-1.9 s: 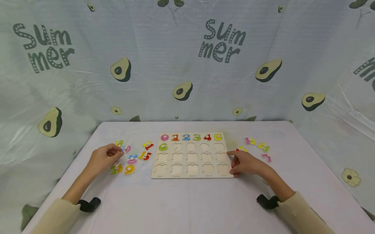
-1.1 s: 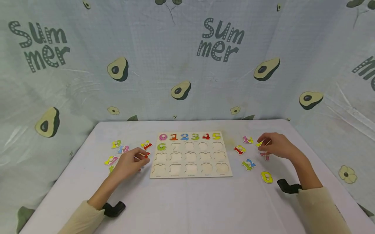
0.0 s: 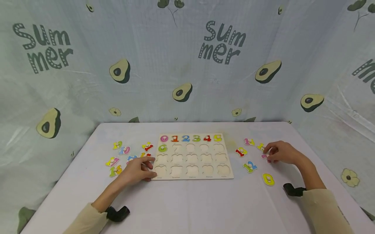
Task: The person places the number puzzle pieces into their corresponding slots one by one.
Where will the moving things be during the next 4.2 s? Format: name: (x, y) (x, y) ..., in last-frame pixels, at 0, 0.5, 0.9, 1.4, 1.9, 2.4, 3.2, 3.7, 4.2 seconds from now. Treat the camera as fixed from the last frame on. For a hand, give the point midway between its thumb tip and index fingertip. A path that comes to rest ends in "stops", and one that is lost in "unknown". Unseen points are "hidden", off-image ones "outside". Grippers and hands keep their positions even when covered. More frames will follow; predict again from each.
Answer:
pink number 7 puzzle piece: (266, 157) (267, 158) (266, 157) (259, 151) (242, 149) (221, 145) (188, 142) (178, 145) (176, 147)
right hand: (262, 157) (264, 158) (264, 156) (256, 151) (241, 149) (219, 145) (186, 143) (177, 145) (175, 147)

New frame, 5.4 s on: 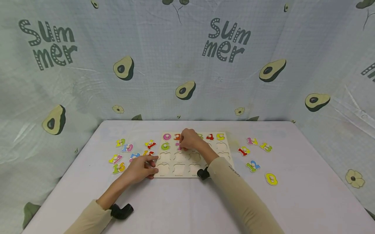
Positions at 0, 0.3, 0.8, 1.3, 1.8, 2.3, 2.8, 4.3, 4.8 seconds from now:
yellow number 8 puzzle piece: (271, 179) (271, 179) (271, 179) (271, 179) (271, 179) (273, 180) (269, 177) (210, 138) (196, 138)
right hand: (178, 146) (178, 144) (202, 139) (244, 155) (266, 178) (268, 181) (266, 177) (206, 140) (193, 138)

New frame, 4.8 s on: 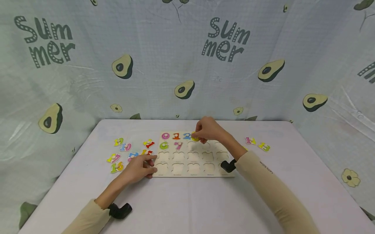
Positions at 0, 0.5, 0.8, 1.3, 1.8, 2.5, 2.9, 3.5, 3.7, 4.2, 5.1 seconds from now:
yellow number 8 puzzle piece: (195, 137) (191, 144) stops
right hand: (192, 137) (188, 142) (188, 145) (188, 145) (188, 146) (188, 146) (189, 147) (192, 144) (196, 142) (209, 143) (244, 133)

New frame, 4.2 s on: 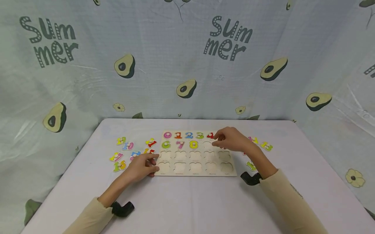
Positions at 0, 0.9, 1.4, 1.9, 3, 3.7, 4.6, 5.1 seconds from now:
orange number 9 puzzle piece: hidden hidden (133, 166) (133, 166) (133, 166) (136, 162) (166, 153) (187, 150)
left hand: (157, 162) (157, 161) (136, 144) (130, 160) (131, 167) (135, 163) (165, 153) (186, 150)
right hand: (211, 143) (246, 133) (242, 147) (234, 160) (233, 162) (229, 164) stops

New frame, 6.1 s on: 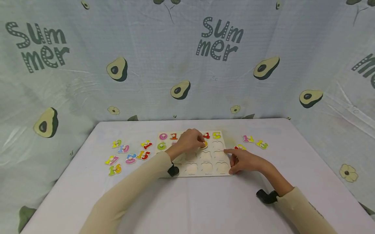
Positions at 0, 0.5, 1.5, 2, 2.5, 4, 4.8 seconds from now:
left hand: (202, 144) (202, 145) (202, 145) (203, 144) (194, 140) (121, 138) (117, 150)

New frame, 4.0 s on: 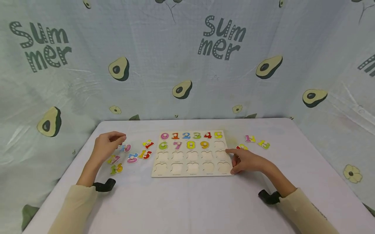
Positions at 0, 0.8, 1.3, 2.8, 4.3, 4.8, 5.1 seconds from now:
blue and pink number 10 puzzle piece: (125, 148) (125, 148) (126, 148) (129, 143) (186, 137) (211, 138) (219, 142)
left hand: (123, 137) (119, 149) (122, 148) (127, 144) (184, 138) (208, 139) (217, 143)

